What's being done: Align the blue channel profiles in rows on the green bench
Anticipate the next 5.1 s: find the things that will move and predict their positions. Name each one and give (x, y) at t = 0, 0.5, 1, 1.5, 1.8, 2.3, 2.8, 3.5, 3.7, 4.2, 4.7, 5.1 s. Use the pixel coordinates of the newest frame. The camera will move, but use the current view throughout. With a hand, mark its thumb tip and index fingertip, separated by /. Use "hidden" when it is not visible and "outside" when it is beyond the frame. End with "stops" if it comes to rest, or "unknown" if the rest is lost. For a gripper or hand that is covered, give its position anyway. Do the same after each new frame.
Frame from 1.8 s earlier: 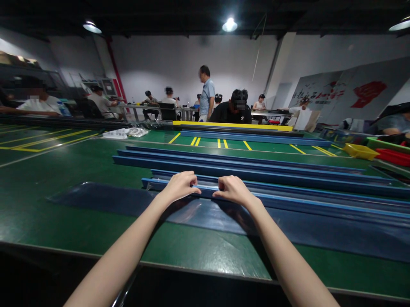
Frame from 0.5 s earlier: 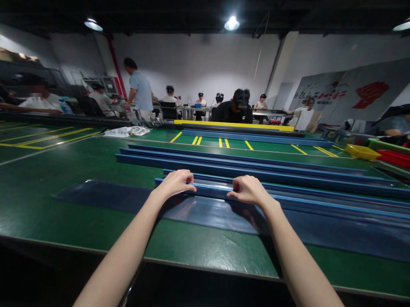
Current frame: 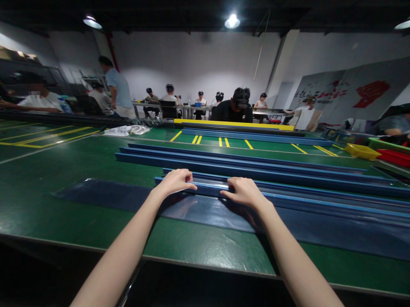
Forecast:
long blue channel profile: (295, 198) (296, 198) (291, 198) (280, 196) (281, 196) (279, 195) (278, 195) (283, 196) (294, 198) (297, 199) (281, 195) (266, 191)
left hand: (196, 188)/(190, 185) (192, 188)/(184, 184) (192, 187)/(184, 184) (193, 188)/(185, 184) (189, 186)/(184, 184) (182, 185)/(179, 183) (181, 186)/(179, 182) (180, 185)/(179, 183) (185, 186)/(189, 185) (229, 192)/(229, 190) (208, 187)/(210, 186) (208, 187)/(211, 184)
right hand: (222, 192)/(229, 191) (219, 191)/(224, 191) (219, 189)/(223, 190) (212, 190)/(218, 190) (202, 188)/(206, 186) (199, 185)/(203, 186) (198, 185)/(202, 187) (215, 190)/(213, 188) (237, 193)/(237, 193) (244, 193)/(243, 195) (251, 193)/(251, 192) (238, 189)/(237, 190)

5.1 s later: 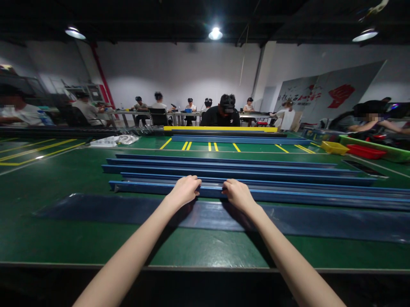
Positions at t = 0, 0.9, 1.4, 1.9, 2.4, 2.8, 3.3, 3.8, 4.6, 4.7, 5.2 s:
long blue channel profile: (250, 191) (233, 190) (221, 188) (217, 183) (218, 183) (220, 181) (221, 177) stops
long blue channel profile: (234, 174) (234, 174) (234, 174) (234, 174) (234, 174) (234, 174) (234, 174) (234, 174) (224, 167) stops
left hand: (197, 191)/(199, 189) (192, 190)/(201, 190) (203, 187)/(204, 190) (198, 182)/(198, 183) (186, 172)/(183, 179) (182, 168)/(181, 176) (182, 166)/(180, 173) (186, 163)/(185, 167) (210, 156)/(207, 152) (211, 156)/(207, 152) (214, 156)/(208, 153)
right hand: (225, 191)/(224, 192) (236, 191)/(232, 191) (241, 191)/(240, 190) (237, 185)/(239, 186) (242, 184)/(244, 184) (244, 182)/(245, 182) (238, 176)/(241, 180) (234, 166)/(237, 173) (226, 158)/(227, 154) stops

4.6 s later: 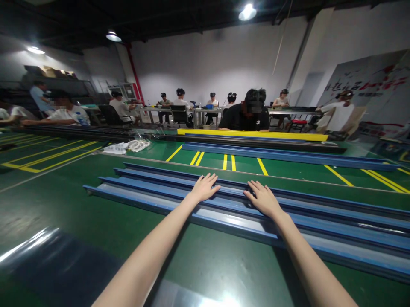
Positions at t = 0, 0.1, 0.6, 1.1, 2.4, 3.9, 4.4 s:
long blue channel profile: (231, 221) (231, 221) (231, 221) (231, 221) (232, 240) (202, 230) (185, 227)
long blue channel profile: (240, 203) (240, 203) (239, 201) (239, 200) (244, 245) stops
long blue channel profile: (243, 189) (243, 189) (242, 188) (242, 184) (249, 218) stops
left hand: (220, 187)/(218, 177) (222, 187)/(219, 177) (226, 187)/(219, 177) (224, 188)/(218, 172) (209, 261)/(203, 225) (183, 246)/(184, 220) (230, 249)/(228, 233)
right hand: (244, 192)/(247, 182) (244, 192)/(246, 182) (242, 190)/(246, 182) (244, 191)/(247, 175) (246, 277)/(249, 232) (301, 269)/(302, 251) (278, 260)/(284, 252)

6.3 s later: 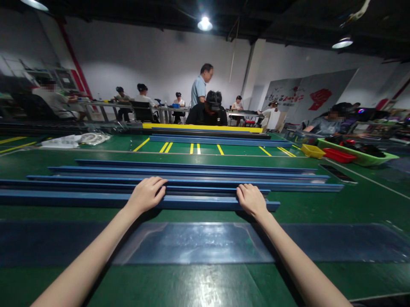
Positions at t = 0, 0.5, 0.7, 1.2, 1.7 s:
long blue channel profile: (119, 198) (107, 197) (108, 198) (106, 197) (99, 195)
left hand: (166, 187)/(168, 182) (201, 191)/(201, 189) (202, 191)/(199, 189) (199, 191)/(198, 190) (190, 190)/(191, 188)
right hand: (237, 188)/(239, 194) (217, 188)/(220, 192) (217, 188)/(220, 192) (209, 202)/(219, 193) (200, 203)/(213, 192)

